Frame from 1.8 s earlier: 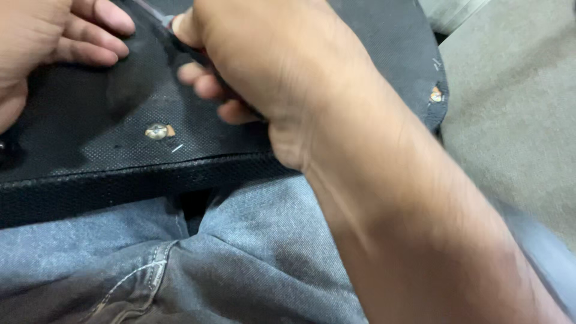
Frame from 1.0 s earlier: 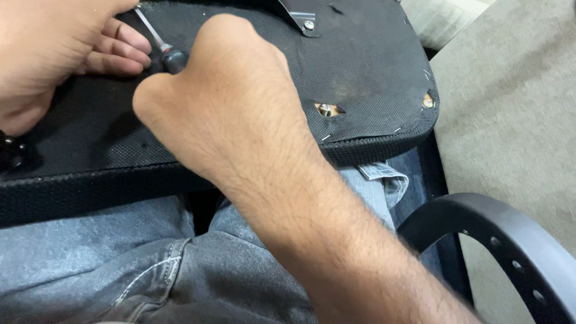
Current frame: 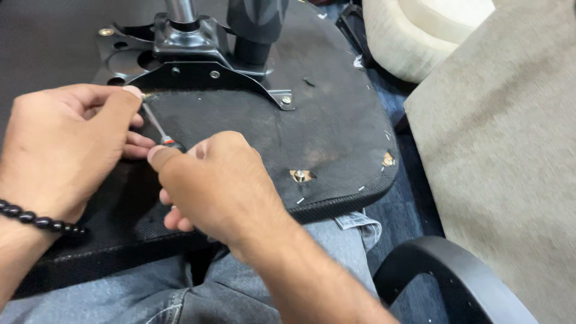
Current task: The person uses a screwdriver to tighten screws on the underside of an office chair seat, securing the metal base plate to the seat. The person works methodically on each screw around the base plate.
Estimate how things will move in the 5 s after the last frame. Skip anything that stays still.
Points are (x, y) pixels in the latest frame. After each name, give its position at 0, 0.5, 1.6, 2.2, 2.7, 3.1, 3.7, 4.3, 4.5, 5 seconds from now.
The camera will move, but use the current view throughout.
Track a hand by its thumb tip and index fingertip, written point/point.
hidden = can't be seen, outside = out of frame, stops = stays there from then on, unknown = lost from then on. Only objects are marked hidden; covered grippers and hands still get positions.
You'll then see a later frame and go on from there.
red and black screwdriver: (175, 148) (172, 171) (187, 171) (186, 156) (187, 160) (207, 146) (194, 148) (175, 144) (186, 150) (177, 153)
left hand: (135, 93)/(140, 104) (134, 97)/(138, 110) (134, 106)/(138, 124) (126, 95)/(132, 109) (128, 104)/(136, 113) (131, 104)/(138, 100) (129, 105)/(135, 106) (127, 102)/(131, 107) (135, 105)/(132, 103) (142, 106)/(125, 96)
right hand: (159, 152)/(171, 192) (178, 130)/(152, 165) (177, 189)/(199, 194) (180, 172)/(209, 185) (177, 187)/(215, 183) (234, 142)/(204, 158) (204, 154)/(193, 174) (172, 158)/(167, 179) (190, 140)/(167, 161) (178, 166)/(186, 204)

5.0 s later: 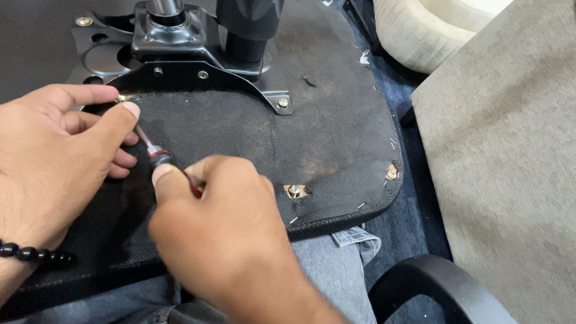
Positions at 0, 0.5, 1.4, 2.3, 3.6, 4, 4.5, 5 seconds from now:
red and black screwdriver: (164, 163) (169, 169) (159, 158) (165, 155) (200, 166) (195, 167) (186, 162) (172, 154)
left hand: (129, 105)/(112, 93) (138, 108)/(120, 97) (138, 116)/(120, 101) (127, 109)/(121, 108) (137, 120)/(114, 106) (142, 124)/(121, 109) (138, 116)/(129, 114) (134, 118)/(126, 108)
right hand: (164, 177)/(175, 216) (149, 188)/(183, 188) (155, 171)/(176, 185) (159, 162)/(189, 198) (190, 166)/(207, 177) (190, 171)/(207, 173) (195, 138)/(183, 178) (180, 147)/(182, 203)

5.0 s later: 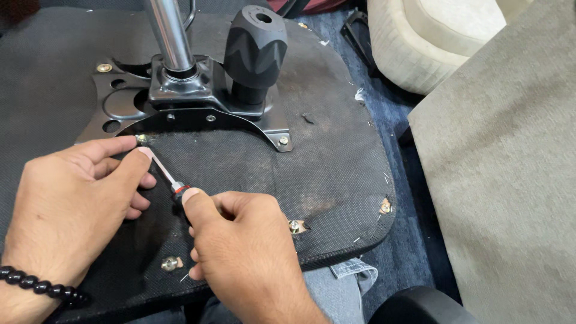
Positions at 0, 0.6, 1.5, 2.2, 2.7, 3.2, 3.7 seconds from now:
red and black screwdriver: (182, 194) (196, 204) (177, 193) (188, 208) (189, 203) (184, 195) (184, 212)
right hand: (189, 188)/(191, 239) (199, 173)/(181, 200) (180, 188)/(178, 222) (183, 184)/(177, 214) (187, 182)/(174, 207) (175, 208)/(200, 201) (184, 186)/(167, 205)

